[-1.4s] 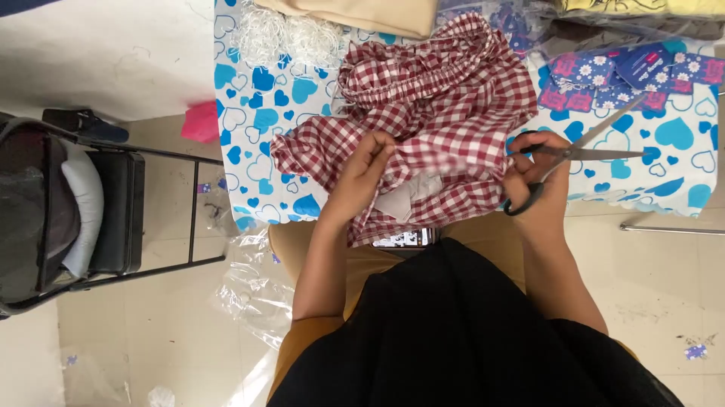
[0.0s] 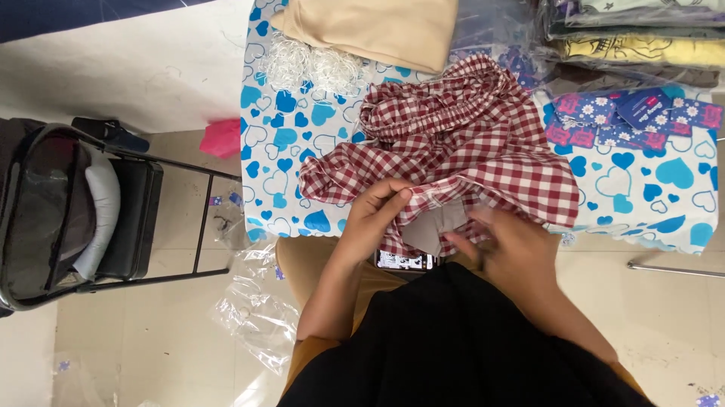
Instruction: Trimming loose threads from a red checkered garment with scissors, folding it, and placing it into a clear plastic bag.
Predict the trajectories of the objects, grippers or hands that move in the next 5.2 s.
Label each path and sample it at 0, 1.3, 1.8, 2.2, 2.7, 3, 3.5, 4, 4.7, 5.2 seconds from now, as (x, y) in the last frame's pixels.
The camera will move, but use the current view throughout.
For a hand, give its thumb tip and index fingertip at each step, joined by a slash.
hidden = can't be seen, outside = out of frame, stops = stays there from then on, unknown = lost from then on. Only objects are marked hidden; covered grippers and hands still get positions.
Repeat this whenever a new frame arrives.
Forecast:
red checkered garment: (453, 158) (442, 161) (443, 159) (444, 158) (442, 158) (450, 161) (450, 162) (441, 156) (446, 166) (434, 182)
black-handled scissors: (481, 243) (466, 166) (429, 212) (435, 205) (447, 188) (415, 231) (463, 233) (460, 211) (468, 238) (580, 130)
left hand: (406, 191)/(417, 191) (375, 219)/(381, 207) (373, 206)/(382, 207) (395, 214)/(397, 199) (354, 217)/(363, 214) (372, 219)/(379, 220) (368, 220)/(373, 218) (379, 224)/(376, 208) (358, 226)/(368, 218) (318, 241)/(328, 230)
right hand: (450, 230)/(473, 213) (452, 182)/(476, 183) (444, 226)/(441, 216) (448, 217)/(442, 207) (431, 211)/(452, 194) (423, 239)/(419, 230) (418, 235)/(430, 205) (427, 189)/(433, 179) (433, 237)/(436, 218) (567, 164)/(607, 132)

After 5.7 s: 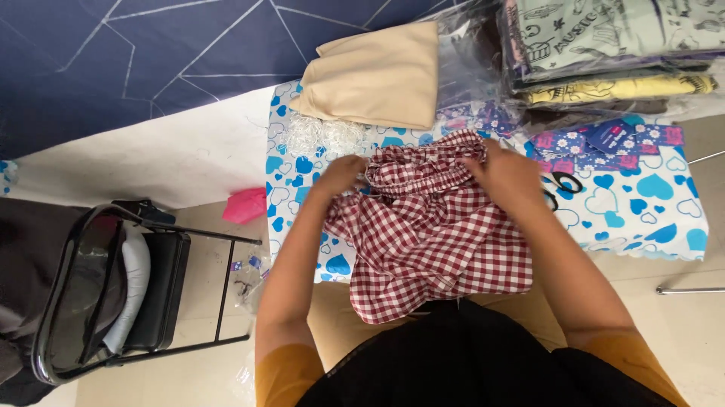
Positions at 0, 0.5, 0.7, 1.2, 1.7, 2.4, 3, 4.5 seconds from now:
red checkered garment: (431, 224) (438, 219) (422, 222) (379, 149) (416, 196) (395, 121) (427, 219) (431, 215)
left hand: (363, 156)/(366, 160) (364, 189)/(364, 169) (245, 188)/(255, 141) (14, 153)/(40, 87) (119, 201)/(145, 140) (138, 172)/(137, 135) (370, 330)/(363, 309) (360, 194)/(358, 183)
right hand: (467, 164)/(483, 150) (486, 150)/(485, 128) (543, 99)/(544, 75) unknown

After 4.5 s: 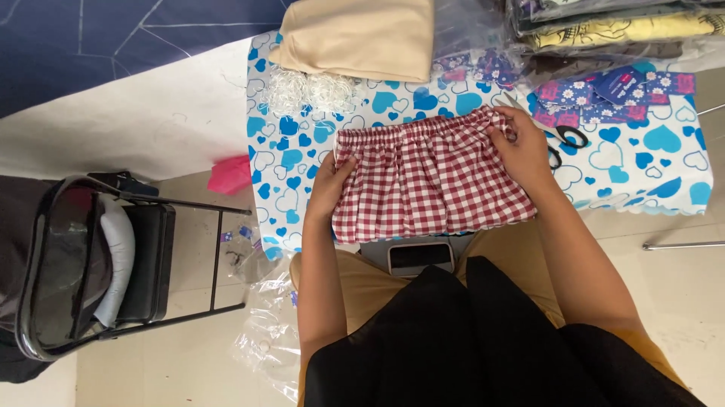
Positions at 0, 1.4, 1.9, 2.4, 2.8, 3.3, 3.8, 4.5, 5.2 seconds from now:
red checkered garment: (428, 179) (420, 158) (421, 157) (421, 159) (421, 159) (423, 159) (422, 160) (422, 179) (425, 167)
left hand: (351, 157)/(348, 146) (399, 203)/(384, 184) (382, 201)/(380, 182) (420, 213)/(380, 181) (424, 217)/(380, 182) (406, 217)/(400, 208) (384, 225)/(375, 212) (337, 203)/(333, 198) (365, 242)/(352, 233)
right hand: (491, 126)/(495, 106) (423, 201)/(410, 181) (439, 185)/(438, 178) (419, 214)/(419, 196) (454, 184)/(465, 198) (445, 199)/(449, 200) (471, 196)/(471, 186) (536, 159)/(516, 150) (545, 169)/(528, 179)

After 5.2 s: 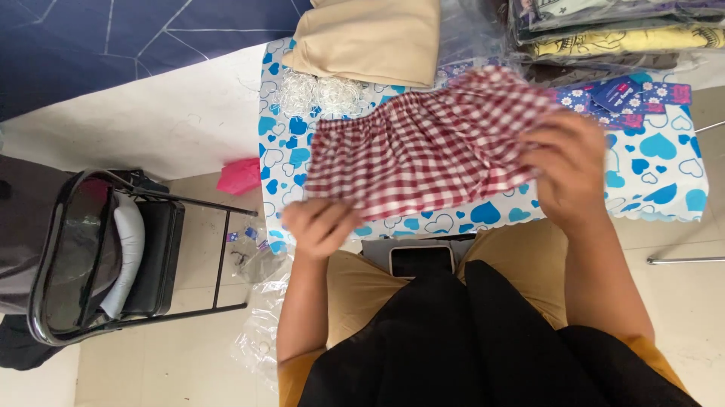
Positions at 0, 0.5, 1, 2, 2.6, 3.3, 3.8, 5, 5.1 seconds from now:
red checkered garment: (425, 153) (431, 170) (424, 168) (444, 205) (444, 188) (354, 138) (390, 192) (417, 159) (414, 158)
left hand: (365, 223)/(353, 213) (400, 225)/(421, 226) (420, 217)/(441, 211) (367, 244)/(366, 236) (397, 263)/(384, 222) (273, 228)/(302, 212) (268, 223)/(300, 204) (342, 211)/(343, 206) (342, 202)/(337, 205)
right hand: (538, 157)/(523, 167) (454, 158)/(436, 135) (418, 178)/(416, 151) (464, 245)/(447, 231) (410, 257)/(374, 224) (433, 31)/(420, 30) (455, 101)/(447, 99) (500, 174)/(501, 178) (487, 166)/(495, 168)

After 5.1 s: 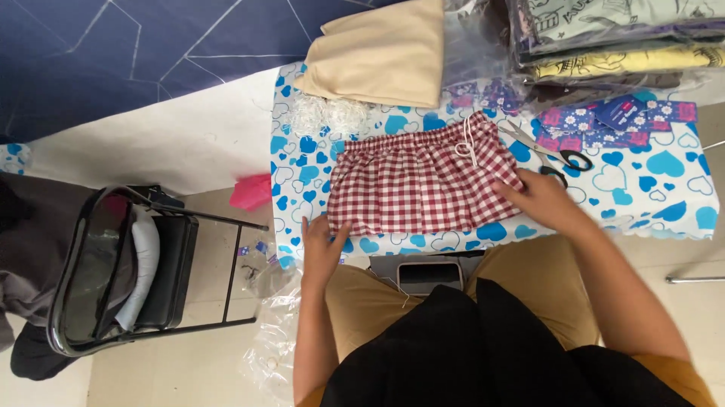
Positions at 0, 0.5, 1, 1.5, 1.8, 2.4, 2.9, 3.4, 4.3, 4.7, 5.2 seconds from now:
red checkered garment: (419, 181) (422, 170) (430, 166) stops
left hand: (349, 223)/(344, 226) (358, 203)/(331, 193) (426, 198)/(405, 165) stops
right hand: (491, 189)/(500, 190) (497, 158)/(513, 130) (422, 193)/(437, 157) (422, 187)/(429, 161) (422, 186)/(429, 159) (425, 186)/(421, 162) (434, 194)/(440, 160) (428, 203)/(435, 173) (531, 187)/(529, 169) (542, 174)/(541, 162) (571, 136)/(568, 123)

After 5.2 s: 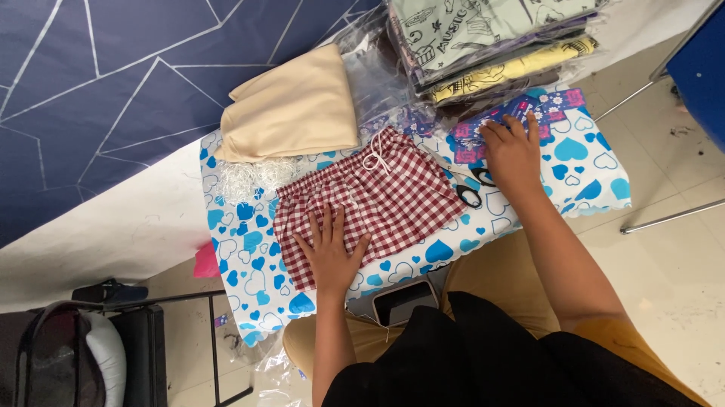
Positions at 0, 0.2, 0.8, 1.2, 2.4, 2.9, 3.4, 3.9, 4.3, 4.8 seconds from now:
blue floral hang tag: hidden hidden (453, 115) (336, 171) (343, 164) (308, 157) (310, 156) (304, 155) (297, 155) (297, 157)
white tag string: hidden hidden hidden hidden hidden (342, 132) (326, 145) (328, 140) (319, 151) (314, 154)
left hand: (369, 234)/(343, 208) (369, 233)/(342, 207) (371, 238)/(339, 211) (358, 176)/(342, 146) (330, 153)/(339, 153) (312, 154)/(317, 136) (334, 152)/(319, 140) (324, 151)/(316, 142) (312, 147)/(305, 147) (305, 146)/(307, 147)
right hand: (488, 140)/(482, 129) (491, 131)/(487, 127) (473, 124)/(459, 118) (341, 167)/(327, 154) (255, 175)/(248, 172) (334, 120)/(333, 118) (329, 140)/(327, 136) (337, 140)/(330, 122) (318, 156)/(304, 142) (316, 153)/(312, 149)

